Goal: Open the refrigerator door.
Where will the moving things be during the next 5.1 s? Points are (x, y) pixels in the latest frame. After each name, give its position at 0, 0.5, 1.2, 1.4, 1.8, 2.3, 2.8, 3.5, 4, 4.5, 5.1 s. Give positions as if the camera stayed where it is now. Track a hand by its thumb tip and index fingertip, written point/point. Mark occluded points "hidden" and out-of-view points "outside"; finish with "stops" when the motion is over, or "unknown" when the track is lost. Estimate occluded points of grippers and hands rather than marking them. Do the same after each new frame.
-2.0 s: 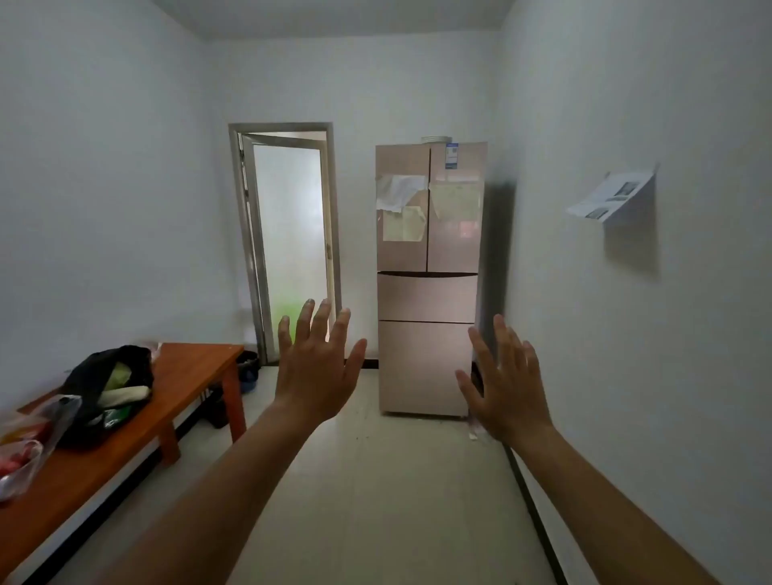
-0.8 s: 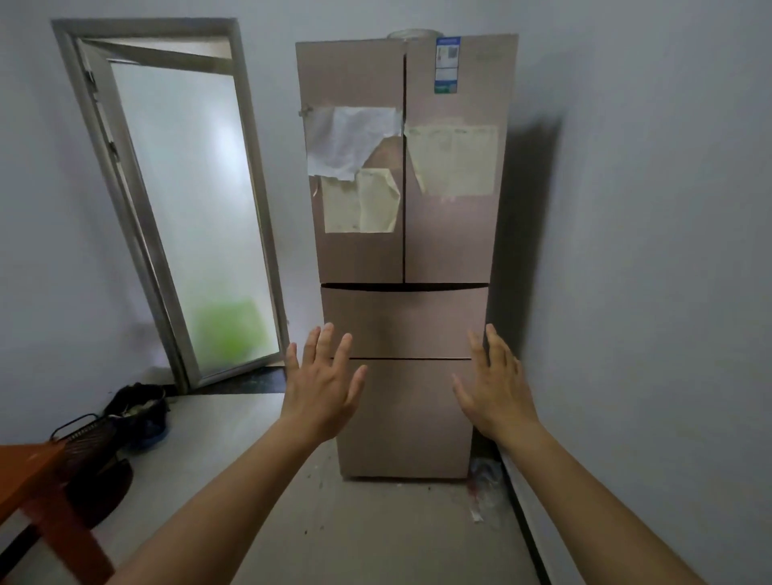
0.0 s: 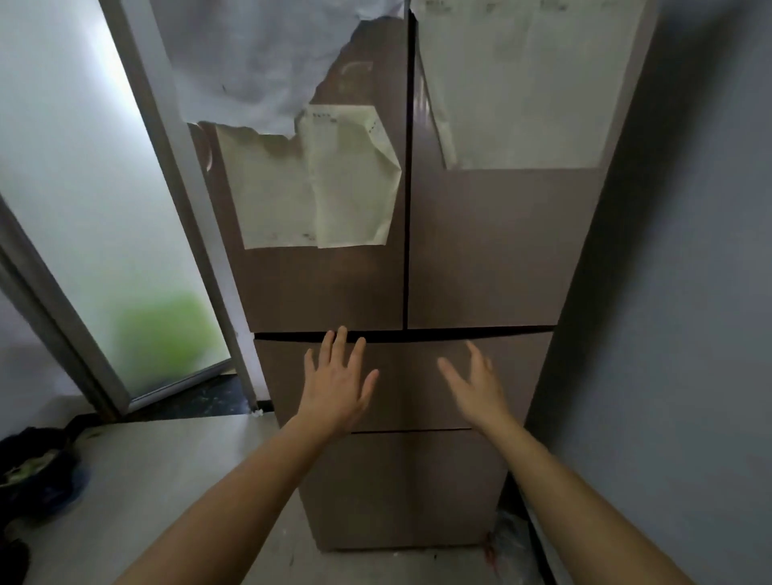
right refrigerator door: (507, 163) (507, 163) (518, 194) (524, 190) (571, 211) (651, 173) (644, 158) (641, 230) stops
left refrigerator door: (308, 169) (308, 169) (308, 169) (308, 169) (308, 169) (308, 169) (308, 169) (308, 169) (306, 179) (304, 190) (315, 185)
left hand: (376, 368)/(360, 333) (387, 358)/(368, 352) (382, 346)/(371, 345) (391, 280)/(399, 289) (482, 273)/(481, 255) (690, 312)/(661, 328) (739, 305)/(724, 311) (434, 316)/(416, 319) (310, 294)/(335, 318) (310, 295)/(340, 309) (286, 305)/(303, 330)
right hand: (440, 358)/(467, 337) (464, 314)/(444, 332) (483, 318)/(456, 330) (485, 327)/(460, 341) (535, 370)/(522, 364) (680, 387)/(713, 375) (693, 377)/(711, 352) (497, 366)/(501, 357) (388, 252)/(401, 248) (378, 254)/(390, 258) (371, 305)/(394, 278)

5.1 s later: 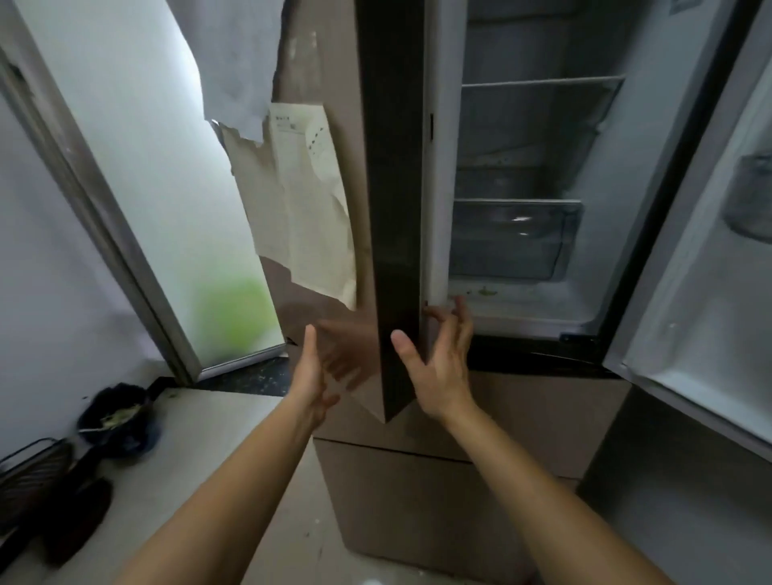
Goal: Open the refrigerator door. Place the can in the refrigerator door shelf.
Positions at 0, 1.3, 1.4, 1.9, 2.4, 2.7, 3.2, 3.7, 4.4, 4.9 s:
left refrigerator door: (338, 193) (128, 189) (124, 179) (110, 160) stops
left hand: (306, 320)/(329, 344) (97, 293)/(18, 272) (88, 291)/(18, 269) outside unknown
right hand: (391, 337)/(428, 302) (215, 394)/(215, 345) (211, 394)/(208, 344) (155, 422)/(168, 352) outside unknown

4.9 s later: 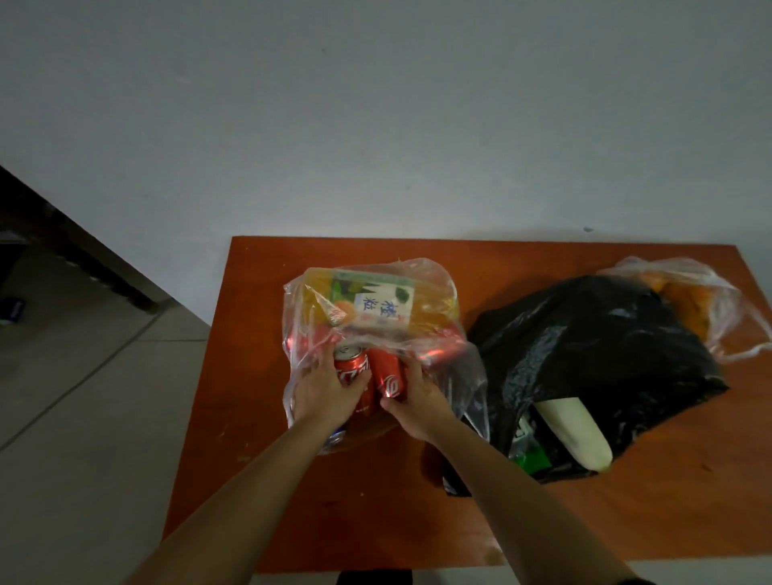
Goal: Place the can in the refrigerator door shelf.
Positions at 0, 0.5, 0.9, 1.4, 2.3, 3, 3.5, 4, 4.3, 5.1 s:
red cola can: (352, 376) (386, 374) outside hidden hidden hidden hidden hidden hidden hidden
red cola can: (387, 374) (465, 339) outside hidden hidden hidden hidden hidden hidden hidden
left hand: (373, 367)/(337, 331) (424, 376)/(371, 331) outside unknown
right hand: (382, 396)/(404, 347) (483, 347)/(500, 308) outside unknown

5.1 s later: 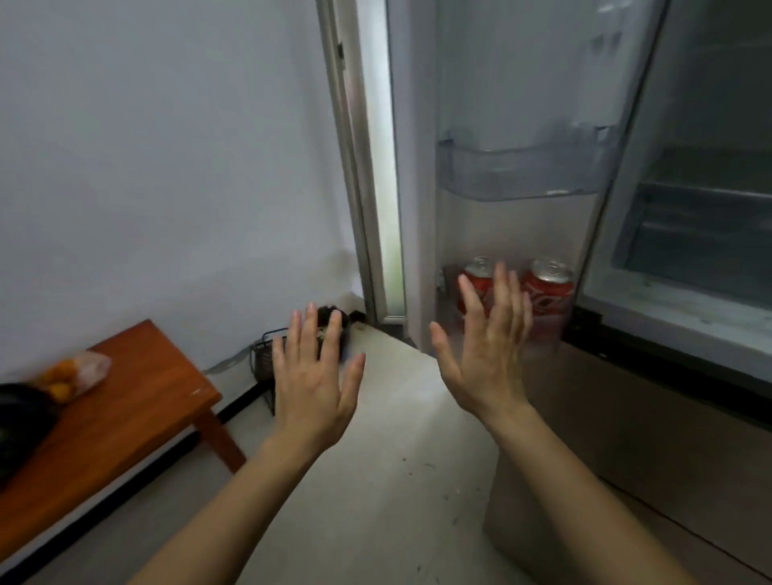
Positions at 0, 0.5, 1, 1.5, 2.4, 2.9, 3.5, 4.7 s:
left hand: (357, 354)/(335, 315) outside outside outside outside outside outside outside
right hand: (434, 324)/(467, 276) (53, 426)/(86, 364) outside outside outside outside outside outside

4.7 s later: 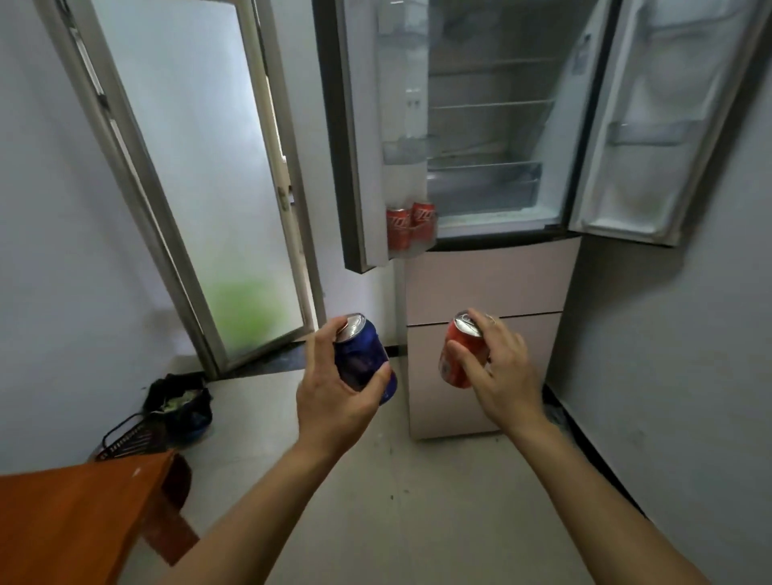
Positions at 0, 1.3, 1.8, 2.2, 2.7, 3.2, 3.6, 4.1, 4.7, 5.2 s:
blue soda can: (364, 358) (408, 115) (402, 129) (395, 130) stops
red cola can: (463, 350) (430, 113) (421, 128) stops
left hand: (391, 372)/(348, 319) (417, 121)/(402, 92) (412, 127)/(391, 96) (418, 142)/(398, 121) (349, 213)/(319, 195) outside outside unknown
right hand: (456, 347)/(473, 310) (436, 100)/(439, 85) (427, 111)/(428, 94) (436, 128)/(445, 104) (381, 195)/(389, 166) (126, 395)/(121, 338) outside unknown

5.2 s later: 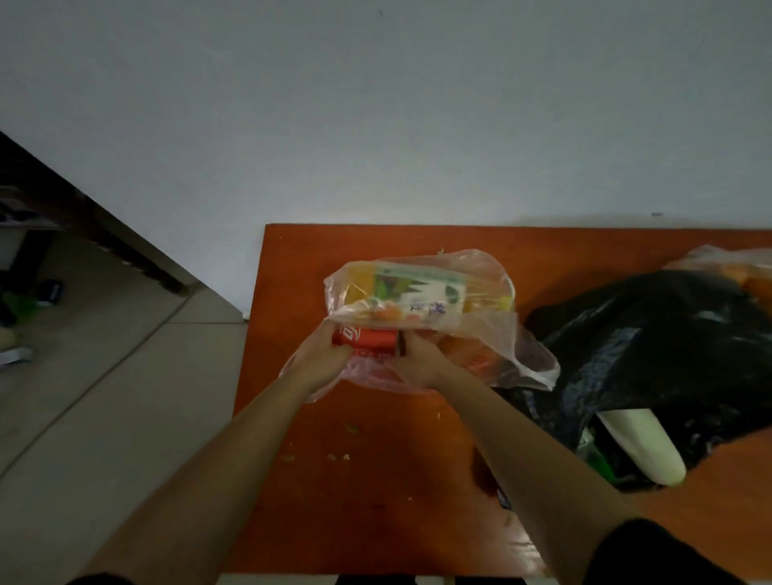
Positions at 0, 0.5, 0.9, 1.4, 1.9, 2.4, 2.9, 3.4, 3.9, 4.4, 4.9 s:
red cola can: (367, 339) (405, 379) (487, 334) outside hidden hidden hidden hidden hidden hidden hidden
left hand: (349, 349)/(351, 327) (369, 353)/(369, 351) (396, 300)/(390, 307) outside unknown
right hand: (386, 358)/(388, 337) (397, 394)/(414, 368) (522, 349)/(517, 325) outside unknown

